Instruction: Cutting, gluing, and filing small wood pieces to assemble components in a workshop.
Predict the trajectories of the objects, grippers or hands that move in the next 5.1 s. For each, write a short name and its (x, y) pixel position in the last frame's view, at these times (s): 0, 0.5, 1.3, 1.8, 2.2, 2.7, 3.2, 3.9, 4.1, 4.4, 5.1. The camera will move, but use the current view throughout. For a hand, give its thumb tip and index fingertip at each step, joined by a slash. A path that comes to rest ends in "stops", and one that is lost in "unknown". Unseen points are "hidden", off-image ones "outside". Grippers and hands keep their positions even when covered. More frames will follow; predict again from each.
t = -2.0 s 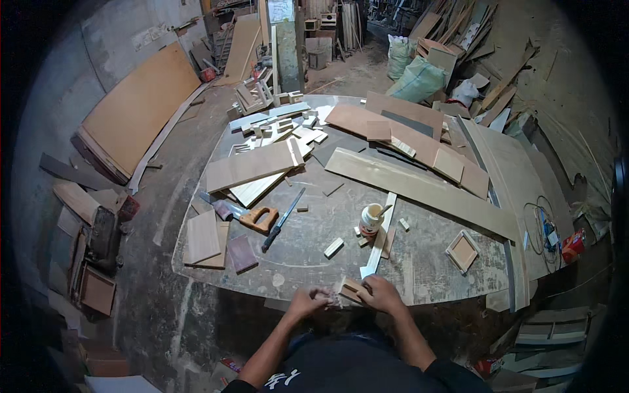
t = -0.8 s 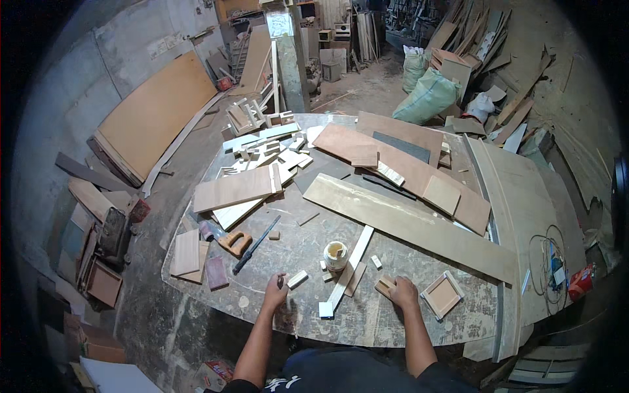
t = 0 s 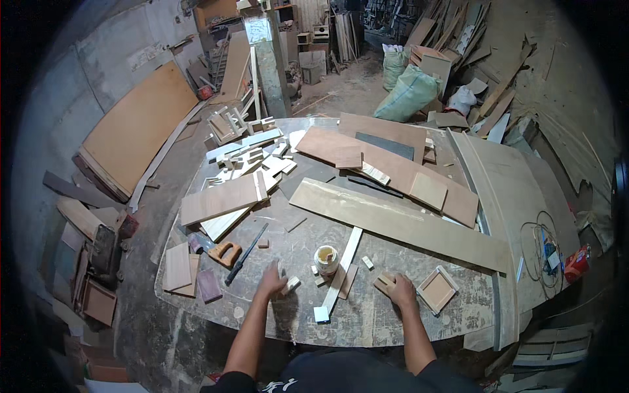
small glued wooden block assembly: (384, 285) (385, 284) (385, 284) (385, 284) (385, 284) (385, 284) (380, 287) (363, 320) (367, 308) (365, 315) (365, 318)
small square plywood piece: (348, 157) (348, 157) (338, 151) (371, 188) (383, 298) (390, 316) stops
left hand: (287, 278)/(276, 260) (296, 277)/(270, 254) (299, 283)/(272, 259) (297, 283)/(271, 255) (274, 274)/(261, 258) (249, 299)/(252, 300) (326, 342)/(324, 337) (339, 341)/(343, 332) (342, 337)/(343, 324) (354, 333)/(350, 309) (350, 328)/(353, 307)
right hand: (387, 284)/(396, 281) (384, 268)/(392, 257) (331, 172)/(350, 152) (401, 212)/(375, 210) (371, 310)/(369, 307) (379, 305)/(386, 298) (387, 291)/(391, 284) (370, 318)/(368, 310) (371, 316)/(371, 306) (367, 324)/(369, 306) (378, 321)/(380, 316)

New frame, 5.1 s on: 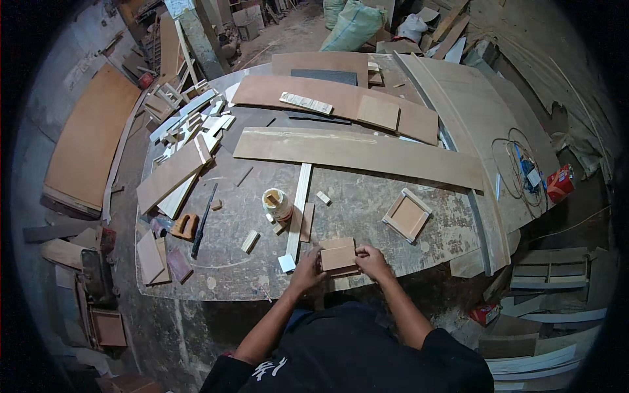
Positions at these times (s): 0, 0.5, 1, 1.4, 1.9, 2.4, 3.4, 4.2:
left hand: (325, 271)/(322, 248) (325, 271)/(321, 256) (329, 270)/(322, 260) (326, 263)/(322, 263) stops

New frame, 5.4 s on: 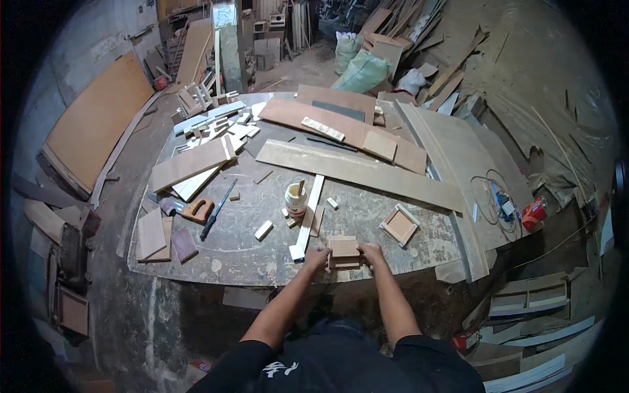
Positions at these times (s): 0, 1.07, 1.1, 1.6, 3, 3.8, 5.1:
small glued wooden block assembly: (344, 252) (348, 257) (347, 257) (341, 259) (316, 267) (310, 264) (297, 261)
small square plywood piece: (343, 245) (341, 256) (341, 256) (333, 259) (311, 268) (304, 265) (291, 264)
left hand: (331, 250)/(327, 255) (354, 271)/(339, 253) (355, 272)/(340, 253) (328, 258)/(333, 252) (318, 271)/(307, 253) (311, 266)/(300, 255) (304, 265)/(290, 254)
right hand: (357, 246)/(358, 252) (357, 249)/(347, 247) (357, 249)/(346, 248) (350, 248)/(343, 242) (325, 271)/(326, 246) (324, 263)/(320, 242) (332, 258)/(331, 245)

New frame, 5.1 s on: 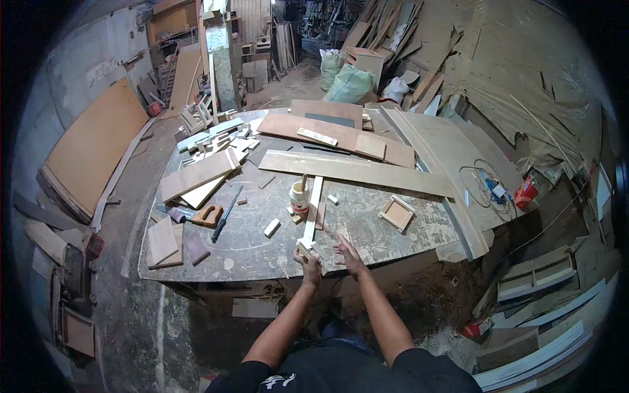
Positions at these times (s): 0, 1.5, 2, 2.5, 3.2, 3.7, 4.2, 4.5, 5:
small glued wooden block assembly: (309, 253) (324, 256) (317, 258) (321, 261) (321, 250) (323, 244) (336, 234) (351, 230) (356, 224)
small square plywood piece: (304, 255) (317, 257) (309, 256) (315, 264) (310, 251) (310, 241) (326, 219) (341, 224) (343, 225)
left hand: (315, 254)/(302, 247) (333, 269)/(307, 245) (308, 251)/(320, 247) (305, 249)/(325, 246) (319, 250)/(302, 242) (327, 251)/(302, 235) (334, 242)/(321, 232) (340, 232)/(348, 236) (338, 230)/(345, 234)
right hand: (341, 243)/(339, 235) (337, 245)/(331, 236) (329, 247)/(322, 240) (329, 248)/(319, 250) (328, 248)/(326, 247) (332, 245)/(324, 239) (340, 240)/(338, 232) (349, 234)/(352, 226) (348, 234)/(355, 221)

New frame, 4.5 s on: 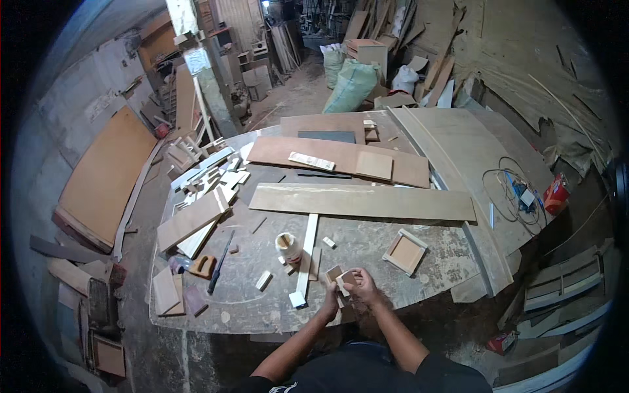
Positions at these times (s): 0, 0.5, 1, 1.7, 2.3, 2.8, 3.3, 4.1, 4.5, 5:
small glued wooden block assembly: (345, 282) (351, 274) (344, 276) (288, 314) (249, 309) (245, 308) (243, 310) (250, 296) (240, 298) (240, 298)
left hand: (334, 282)/(346, 281) (334, 276)/(345, 277) (327, 279)/(324, 273) (283, 310)/(285, 309) (242, 306)/(245, 305) (239, 310)/(235, 307) (225, 326)/(227, 324) (173, 307)/(171, 304) (196, 307)/(185, 289) (202, 310)/(189, 284)
right hand: (345, 284)/(350, 271) (345, 283)/(354, 264) (339, 286)/(356, 260) (298, 313)/(302, 305) (276, 313)/(277, 302) (274, 310)/(273, 303) (265, 318)/(264, 312) (258, 307)/(262, 290) (226, 314)/(226, 299) (216, 292)/(217, 279)

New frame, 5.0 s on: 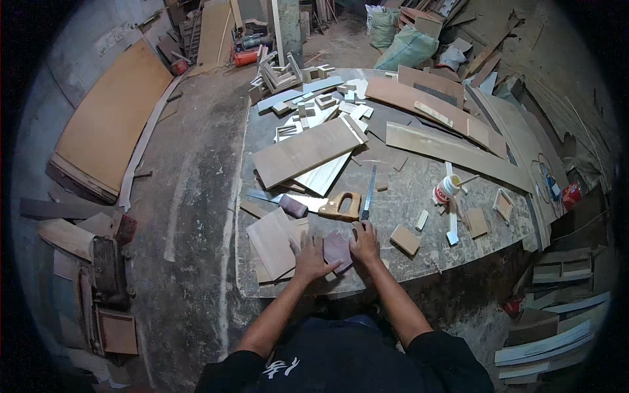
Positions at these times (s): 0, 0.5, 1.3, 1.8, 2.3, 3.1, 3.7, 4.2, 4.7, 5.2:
long metal file with dark handle: (370, 195) (368, 204) (339, 221) (340, 232) (326, 256) (295, 254) (300, 242) (340, 218) (310, 240) (335, 217)
rectangular pale plywood panel: (276, 242) (273, 245) (278, 257) hidden hidden (331, 278) (338, 270) (333, 267) (339, 265) (330, 271)
left hand: (339, 263)/(317, 231) (298, 256)/(263, 234) (266, 263)/(278, 246) unknown
right hand: (353, 238)/(357, 222) (368, 233)/(369, 231) (353, 257)/(357, 245) (355, 264)/(357, 252) (334, 270)/(327, 248) (323, 282)/(314, 265) (331, 272)/(324, 254) (356, 256)/(354, 237) (333, 266)/(328, 249) (352, 254)/(352, 237)

